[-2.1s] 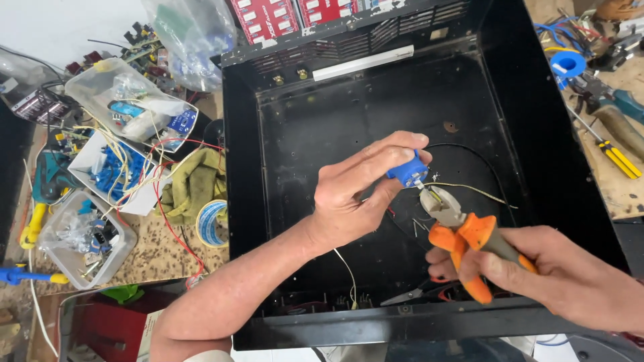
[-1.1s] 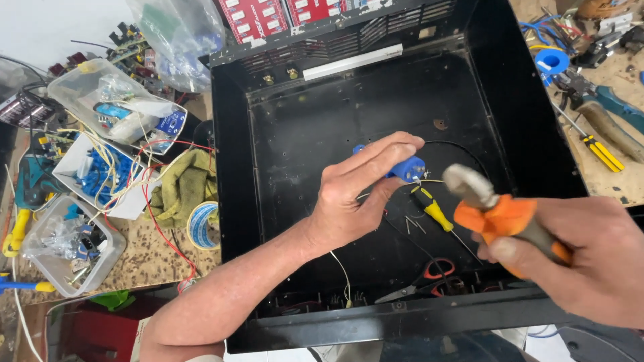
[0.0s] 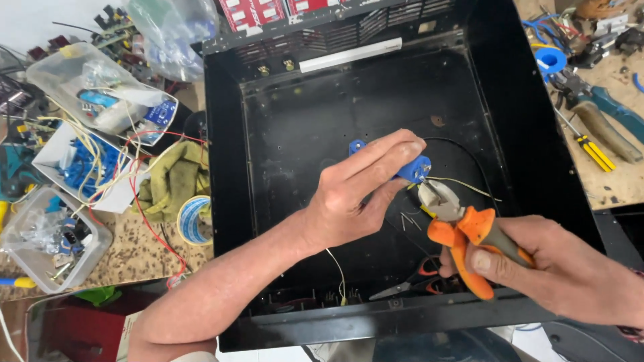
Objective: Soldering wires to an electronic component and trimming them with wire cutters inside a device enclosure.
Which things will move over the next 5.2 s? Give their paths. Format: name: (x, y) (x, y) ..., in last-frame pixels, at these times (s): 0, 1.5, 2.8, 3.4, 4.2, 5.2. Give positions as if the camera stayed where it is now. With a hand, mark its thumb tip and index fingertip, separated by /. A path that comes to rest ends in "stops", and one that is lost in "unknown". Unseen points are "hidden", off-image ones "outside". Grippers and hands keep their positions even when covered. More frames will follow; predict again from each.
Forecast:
orange-handled wire cutters: (467, 231) (471, 228) (485, 187) (480, 205) (463, 181) (461, 221)
blue cylindrical capacitor: (413, 168) (416, 176) (407, 175) (400, 172) stops
left hand: (407, 172)/(414, 149) (414, 186)/(423, 159) (405, 175)/(416, 153) (386, 175)/(416, 171) (387, 170)/(412, 172) (398, 176)/(414, 153)
right hand: (470, 256)/(440, 250) (464, 264)/(488, 257) (503, 180)/(524, 199) (463, 223)/(504, 206) (457, 215)/(486, 194) (481, 245)/(448, 249)

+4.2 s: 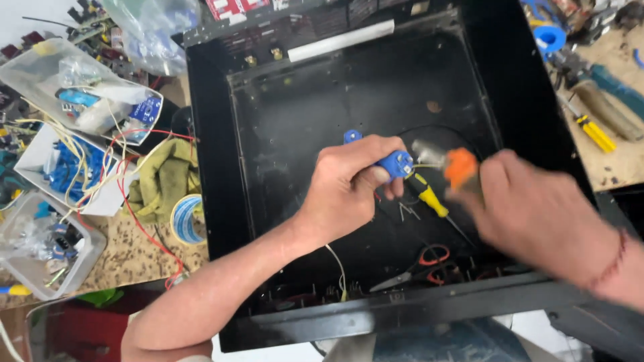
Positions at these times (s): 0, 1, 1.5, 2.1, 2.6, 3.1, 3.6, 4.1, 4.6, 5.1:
orange-handled wire cutters: (462, 169) (462, 211) (464, 196) (488, 170) (479, 171) (475, 174) (465, 182) (457, 187) (477, 165) (486, 157)
blue cylindrical capacitor: (394, 164) (397, 161) (392, 162) (401, 162) (401, 161) (395, 156) (393, 157) (390, 157) (394, 139) (398, 146)
left hand: (383, 162)/(410, 164) (395, 170)/(412, 145) (405, 164)/(417, 147) (398, 158)/(423, 152) (405, 165)/(417, 147) (391, 159)/(409, 141) (391, 161)/(405, 142) (378, 156)/(402, 149) (390, 145)/(403, 120) (402, 151)/(409, 132)
right hand: (457, 204)/(487, 182) (483, 235)/(449, 239) (464, 231)/(453, 217) (522, 183)/(507, 163) (516, 175)/(502, 171) (499, 169)/(513, 189) (496, 176)/(505, 209) (501, 187)/(495, 218) (511, 145)/(515, 168) (480, 192)/(485, 174)

